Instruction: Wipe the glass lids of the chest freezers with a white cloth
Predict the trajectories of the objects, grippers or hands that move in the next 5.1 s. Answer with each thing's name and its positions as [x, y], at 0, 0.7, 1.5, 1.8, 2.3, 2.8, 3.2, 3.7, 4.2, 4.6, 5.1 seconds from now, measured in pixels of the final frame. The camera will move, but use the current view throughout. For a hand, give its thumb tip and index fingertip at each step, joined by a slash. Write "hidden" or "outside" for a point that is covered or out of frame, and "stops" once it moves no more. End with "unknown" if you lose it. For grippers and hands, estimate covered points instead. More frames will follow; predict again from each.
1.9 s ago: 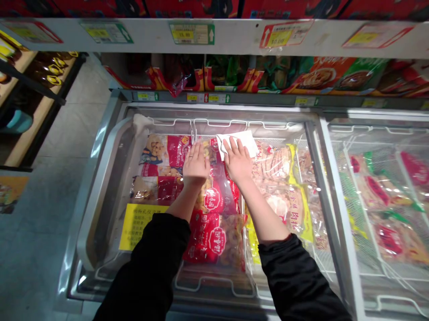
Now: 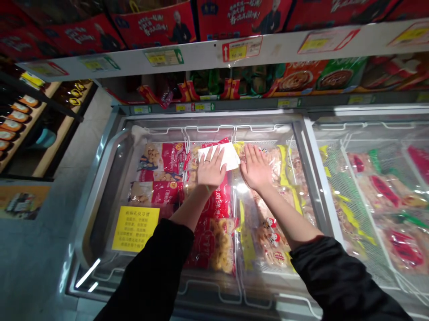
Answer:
white cloth: [219, 158] [225, 145] [230, 142] [230, 154] [229, 148] [238, 143] [247, 146] [250, 153] [250, 151] [270, 143] [276, 146]
left hand: [224, 164]/[224, 148] [228, 151]/[233, 138] [234, 148]/[239, 135] [234, 160]/[236, 146] [234, 152]/[234, 139] [244, 148]/[243, 135] [252, 153]/[253, 135] [258, 159]/[254, 144] [258, 156]/[255, 141] [275, 149]/[276, 135] [282, 152]/[280, 139]
right hand: [242, 161]/[245, 147] [242, 161]/[245, 146] [246, 162]/[246, 146] [254, 160]/[250, 144] [264, 158]/[261, 146] [270, 157]/[267, 145] [269, 160]/[266, 143] [269, 160]/[265, 145] [286, 167]/[280, 152] [294, 165]/[296, 148] [298, 164]/[299, 148]

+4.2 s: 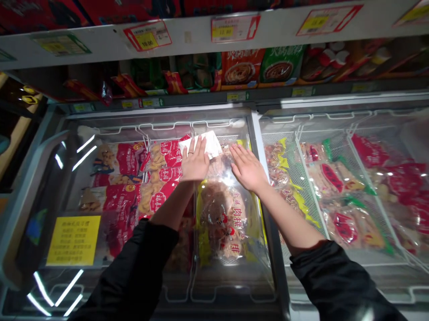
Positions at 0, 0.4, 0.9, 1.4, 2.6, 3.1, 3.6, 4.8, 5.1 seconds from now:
white cloth: [200, 148] [220, 139] [225, 141] [227, 137] [244, 129] [249, 146] [242, 162] [235, 164] [225, 152]
left hand: [206, 153]/[205, 138] [223, 145]/[226, 130] [229, 148]/[230, 134] [232, 144]/[231, 129] [247, 135]/[249, 122] [252, 154]/[259, 141] [248, 172]/[252, 156] [243, 174]/[245, 157] [231, 158]/[232, 141]
right hand: [233, 163]/[230, 148] [241, 160]/[245, 142] [245, 159]/[248, 143] [246, 160]/[249, 145] [256, 170]/[252, 151] [258, 172]/[254, 155] [259, 172]/[255, 155] [258, 172]/[255, 154] [256, 173]/[249, 156]

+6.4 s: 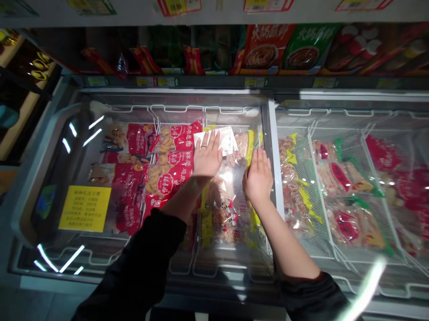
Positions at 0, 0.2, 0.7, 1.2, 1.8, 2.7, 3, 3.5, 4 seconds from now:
white cloth: [216, 144] [222, 156] [214, 148] [204, 139] [202, 139] [212, 142] [208, 128] [210, 140] [190, 148]
left hand: [220, 150]/[220, 132] [226, 163]/[230, 147] [219, 154]/[219, 136] [208, 147]/[210, 130] [205, 146]/[206, 129] [215, 150]/[219, 133] [211, 133]/[211, 118] [214, 146]/[218, 131] [194, 155]/[196, 137]
right hand: [251, 167]/[253, 150] [243, 166]/[244, 150] [240, 166]/[242, 149] stops

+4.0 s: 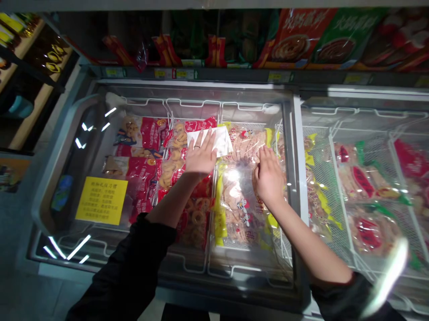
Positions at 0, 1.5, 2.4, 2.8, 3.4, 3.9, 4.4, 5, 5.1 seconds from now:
white cloth: [209, 144] [193, 138] [176, 120] [187, 135] [184, 137] [170, 134] [157, 126] [153, 120] [150, 124]
left hand: [214, 151]/[215, 132] [191, 145]/[202, 132] [176, 128]/[185, 113] [184, 143]/[198, 132] [182, 144]/[194, 131] [172, 140]/[175, 124] [162, 135]/[164, 118] [156, 128]/[160, 112] [152, 131]/[155, 115]
right hand: [260, 166]/[261, 149] [203, 153]/[211, 136] [194, 153]/[200, 138] [193, 153]/[200, 137] [192, 153]/[200, 138] [192, 152]/[199, 137] [191, 152]/[200, 138] [187, 156]/[189, 138] [183, 154]/[188, 137]

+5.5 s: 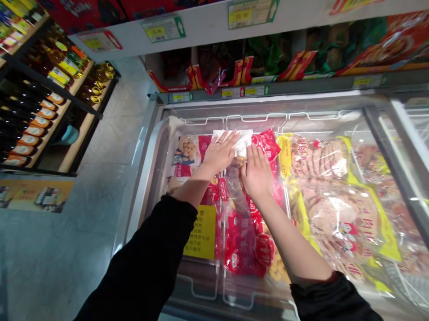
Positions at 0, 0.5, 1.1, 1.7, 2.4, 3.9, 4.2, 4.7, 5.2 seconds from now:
white cloth: [231, 144] [222, 149] [215, 150] [212, 148] [210, 150] [188, 138] [186, 148] stops
left hand: [232, 147]/[238, 134] [229, 156]/[230, 140] [220, 156]/[219, 139] [215, 155]/[219, 139] [213, 157]/[218, 141] [190, 145]/[194, 129] [190, 156]/[191, 140] [188, 154]/[186, 138] [164, 140]/[166, 124]
right hand: [244, 162]/[247, 147] [245, 163]/[247, 148] [245, 163]/[248, 147] [245, 163]/[247, 145] [245, 164]/[249, 145] [244, 164]/[248, 146] [244, 164]/[249, 147] [244, 164]/[248, 146] [199, 160]/[198, 141]

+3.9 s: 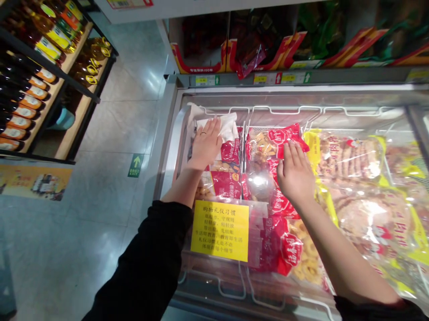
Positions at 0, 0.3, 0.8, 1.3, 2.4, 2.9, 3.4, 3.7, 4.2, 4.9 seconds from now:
white cloth: [217, 129] [214, 141] [210, 140] [212, 140] [212, 135] [211, 144] [213, 149] [212, 139] [207, 146] [210, 149]
left hand: [218, 137]/[221, 120] [217, 150]/[217, 132] [215, 147]/[212, 129] [191, 131]/[192, 112] [182, 137]/[182, 115] [183, 136]/[183, 117] [182, 137]/[183, 118] [182, 136]/[182, 119] [181, 135]/[182, 117] [184, 149]/[185, 129]
right hand: [280, 161]/[284, 142] [280, 161]/[284, 143] [279, 161]/[284, 142] [230, 156]/[229, 133] [198, 144]/[195, 130] [197, 151]/[194, 136] [199, 157]/[196, 139] [197, 147]/[193, 133] [189, 157]/[185, 143] [195, 155]/[191, 141]

